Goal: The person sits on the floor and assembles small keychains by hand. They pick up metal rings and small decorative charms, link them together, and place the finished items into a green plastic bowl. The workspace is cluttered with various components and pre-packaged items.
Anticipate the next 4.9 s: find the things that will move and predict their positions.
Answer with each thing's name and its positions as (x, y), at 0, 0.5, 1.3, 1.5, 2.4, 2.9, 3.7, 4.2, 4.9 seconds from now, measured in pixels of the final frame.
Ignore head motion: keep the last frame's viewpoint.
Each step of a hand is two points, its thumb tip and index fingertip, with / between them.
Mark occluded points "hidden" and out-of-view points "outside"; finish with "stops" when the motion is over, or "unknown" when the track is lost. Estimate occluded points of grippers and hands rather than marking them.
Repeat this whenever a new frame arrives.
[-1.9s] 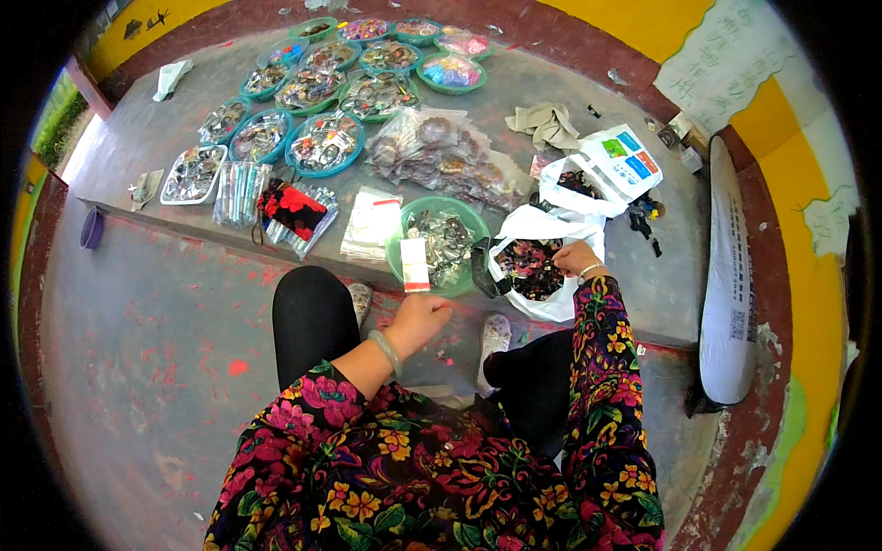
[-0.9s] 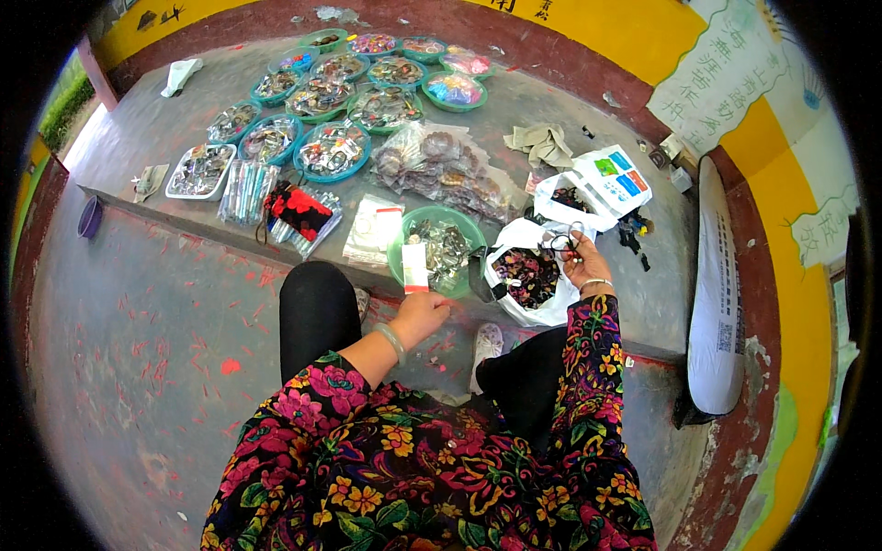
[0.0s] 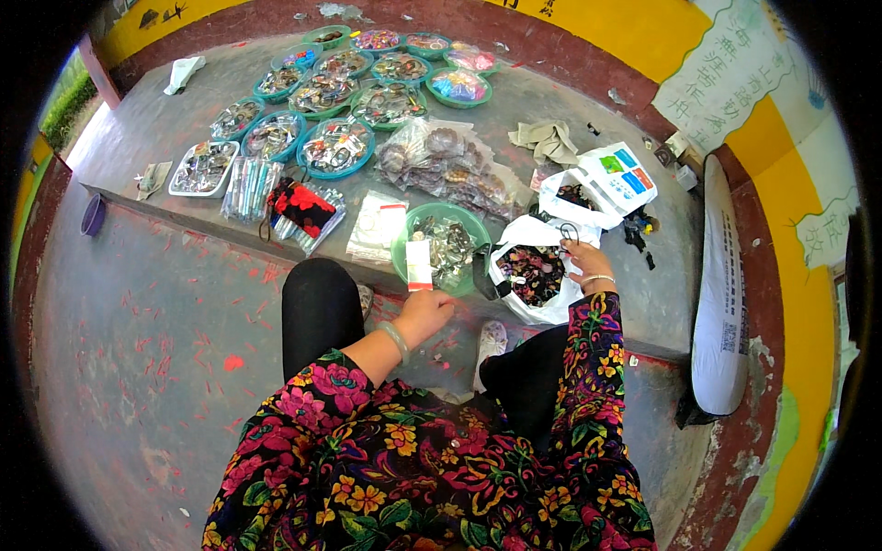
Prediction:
bunch of black beaded hair ties: (568, 238) (563, 245) (516, 244) (502, 242) (462, 273) (457, 282) (449, 279) stops
left hand: (456, 307)/(457, 302) (457, 306)/(458, 302) (450, 296)/(459, 294) (449, 292)/(458, 289) stops
right hand: (569, 245)/(566, 246) (568, 247)/(561, 249) (522, 240)/(516, 242) (510, 249)/(503, 249) (463, 283)/(467, 278) (466, 290)/(470, 282) (465, 284)/(467, 279) (467, 283)/(470, 278) (469, 282)/(470, 270)

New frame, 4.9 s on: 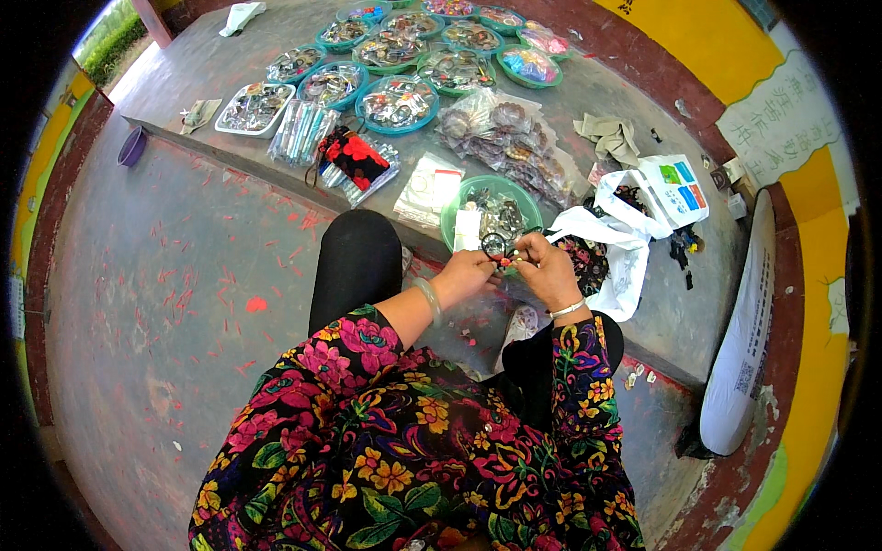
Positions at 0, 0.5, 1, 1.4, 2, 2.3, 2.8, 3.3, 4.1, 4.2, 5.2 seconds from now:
bunch of black beaded hair ties: (499, 251) (499, 256) (499, 256) (495, 255) (496, 257) (501, 258) (499, 258) (498, 261) (499, 272) stops
left hand: (494, 264)/(502, 267) (498, 269)/(507, 272) (499, 270)/(505, 276) (494, 266)/(500, 269) (494, 270)/(504, 274) (496, 269)/(503, 275) (494, 258)/(505, 259) (491, 255)/(504, 257) (495, 263)/(507, 265) (497, 262)/(507, 263) (503, 290)/(506, 285)
right hand: (518, 262)/(521, 250) (517, 267)/(517, 260) (514, 271)/(515, 264) (509, 272)/(515, 266) (510, 272)/(511, 268) (511, 274)/(509, 269) (514, 270)/(509, 258) (517, 268)/(507, 257) (506, 283)/(505, 276) stops

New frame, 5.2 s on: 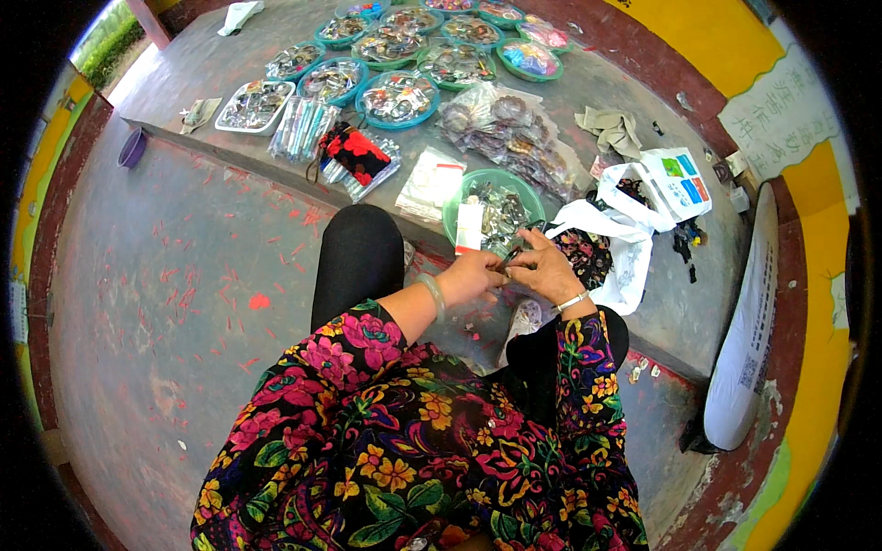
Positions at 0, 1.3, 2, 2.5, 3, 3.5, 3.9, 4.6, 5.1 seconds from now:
bunch of black beaded hair ties: (503, 266) (504, 264) (502, 260) (503, 252) (502, 255) (490, 240) (494, 239) (490, 230) (490, 230)
small clear plastic bag: (499, 277) (500, 274) (501, 268) (503, 255) (504, 254) (492, 239) (494, 239) (491, 232) (490, 230)
thin pink adhesive backing strip: hidden hidden hidden (506, 236) (510, 234) (491, 210) (494, 214) (488, 204) (488, 204)
left hand: (506, 283)/(509, 277) (507, 282)/(513, 276) (504, 275)/(509, 269) (504, 258)/(512, 260) (501, 244)/(507, 253) (481, 223)/(489, 233) (484, 226)/(493, 234) (476, 220)/(488, 226) (480, 221)/(491, 224)
right hand: (513, 277)/(510, 268) (506, 279)/(508, 274) (509, 261)/(509, 260) (515, 253)/(515, 252) (519, 246)/(517, 251) (503, 259)/(502, 265) (509, 251)/(506, 255) (512, 244)/(511, 250) (512, 245)/(513, 244)

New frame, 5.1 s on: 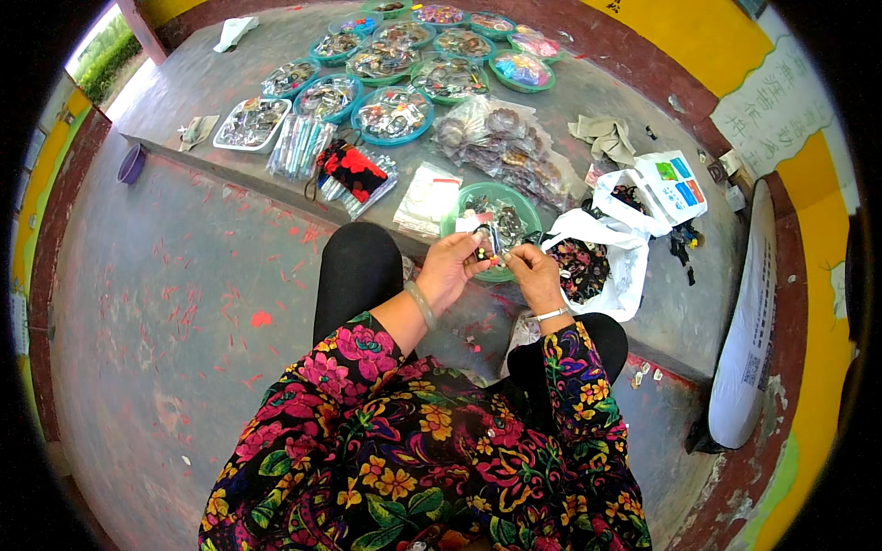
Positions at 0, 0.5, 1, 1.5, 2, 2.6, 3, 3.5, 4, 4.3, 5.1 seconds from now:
bunch of black beaded hair ties: (487, 244) (501, 261) (500, 263) (500, 267) (498, 261) (501, 267) (503, 270) (501, 273) (501, 275) (501, 271) (496, 263)
small clear plastic bag: (487, 244) (500, 262) (499, 266) (499, 267) (501, 261) (501, 267) (501, 270) (501, 274) (499, 276) (500, 271) (498, 260)
thin pink adhesive backing strip: (484, 218) hidden hidden hidden (505, 246) (502, 249) hidden hidden hidden hidden (502, 242)
left hand: (476, 236)/(487, 238) (496, 259)/(503, 248) (499, 268)/(508, 256) (499, 267)/(506, 257) (491, 258)/(499, 250) (497, 264)/(505, 258) (500, 271)/(508, 264) (499, 271)/(507, 264) (501, 274)/(509, 270) (498, 260)/(507, 255) (491, 251)/(502, 250)
right hand: (508, 258)/(509, 256) (513, 262)/(508, 245) (510, 271)/(507, 260) (506, 272)/(503, 262) (524, 256)/(523, 242) (515, 266)/(516, 254) (514, 272)/(515, 261) (511, 274)/(510, 267) (509, 282)/(507, 274) (506, 269)/(506, 260) (507, 255)/(508, 254)

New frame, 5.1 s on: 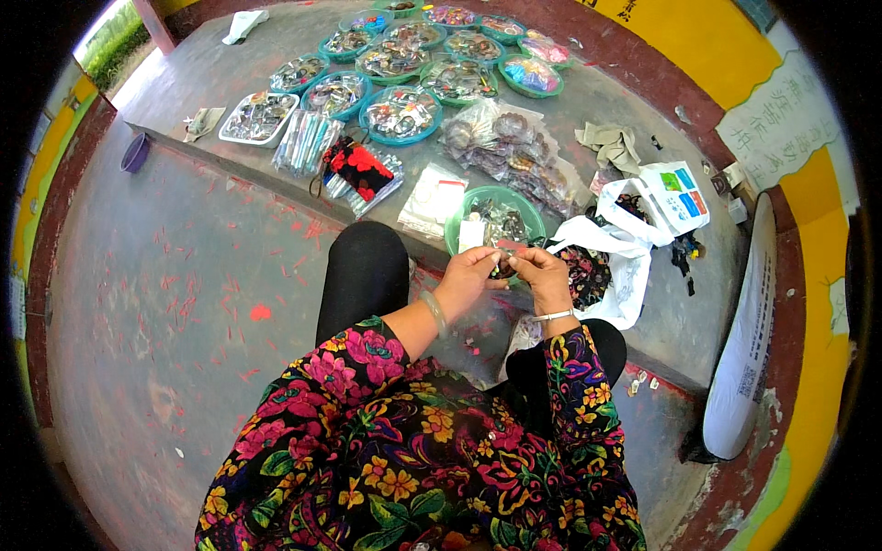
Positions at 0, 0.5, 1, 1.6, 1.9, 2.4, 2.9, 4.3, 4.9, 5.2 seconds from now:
left hand: (497, 255)/(507, 254) (493, 252)/(502, 252) (492, 252)/(504, 250) (495, 251)/(507, 252) (496, 252)/(509, 253) (494, 256)/(507, 256) (498, 260)/(508, 259) (499, 281)/(504, 272) stops
right hand: (513, 260)/(513, 259) (515, 259)/(515, 260) (514, 257)/(512, 259) (521, 253)/(516, 258) (528, 251)/(522, 255) (528, 251)/(521, 257) (510, 262)/(509, 255) (506, 277)/(511, 278) (509, 273)/(513, 271) (509, 272)/(511, 268)

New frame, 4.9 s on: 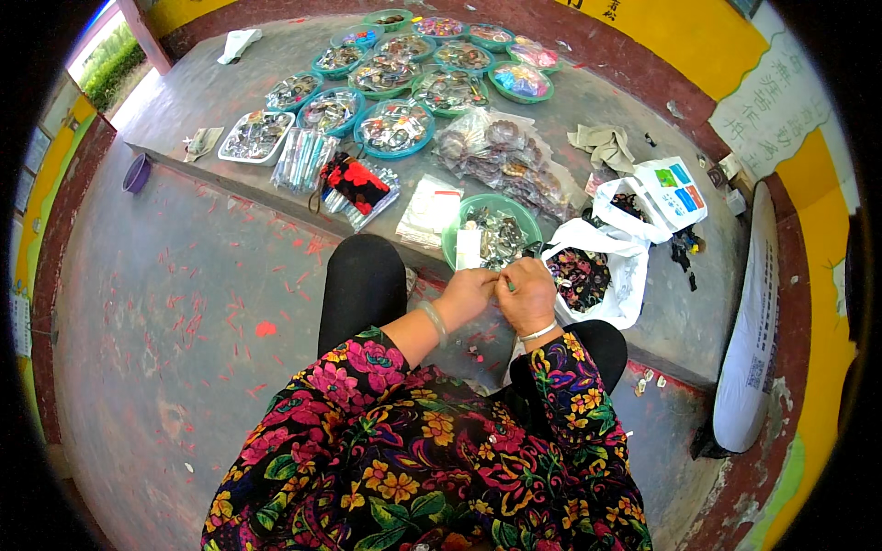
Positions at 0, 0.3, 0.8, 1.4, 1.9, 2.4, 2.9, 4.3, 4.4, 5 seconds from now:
bunch of black beaded hair ties: hidden hidden hidden (493, 281) (469, 265) (477, 271) (487, 283) (507, 290) (506, 292) (504, 298)
small clear plastic bag: hidden hidden hidden (493, 278) (469, 265) (477, 271) (486, 283) (507, 289) (506, 291) (504, 297)
thin pink adhesive backing strip: hidden hidden hidden (518, 264) (519, 263) (616, 301) hidden hidden hidden hidden
left hand: (496, 283)/(501, 276) (494, 281)/(499, 273) (496, 281)/(499, 277) (489, 268)/(498, 271) (466, 250)/(475, 252) (469, 252)/(478, 254) (475, 258)/(482, 263) (499, 275)/(506, 273) stops
right hand: (505, 278)/(508, 276) (504, 277)/(506, 273) (508, 276)/(510, 275) (530, 261)/(527, 262) (534, 259)/(532, 261) (633, 302)/(633, 298) (626, 426)/(626, 427) (516, 281)/(514, 279) stops

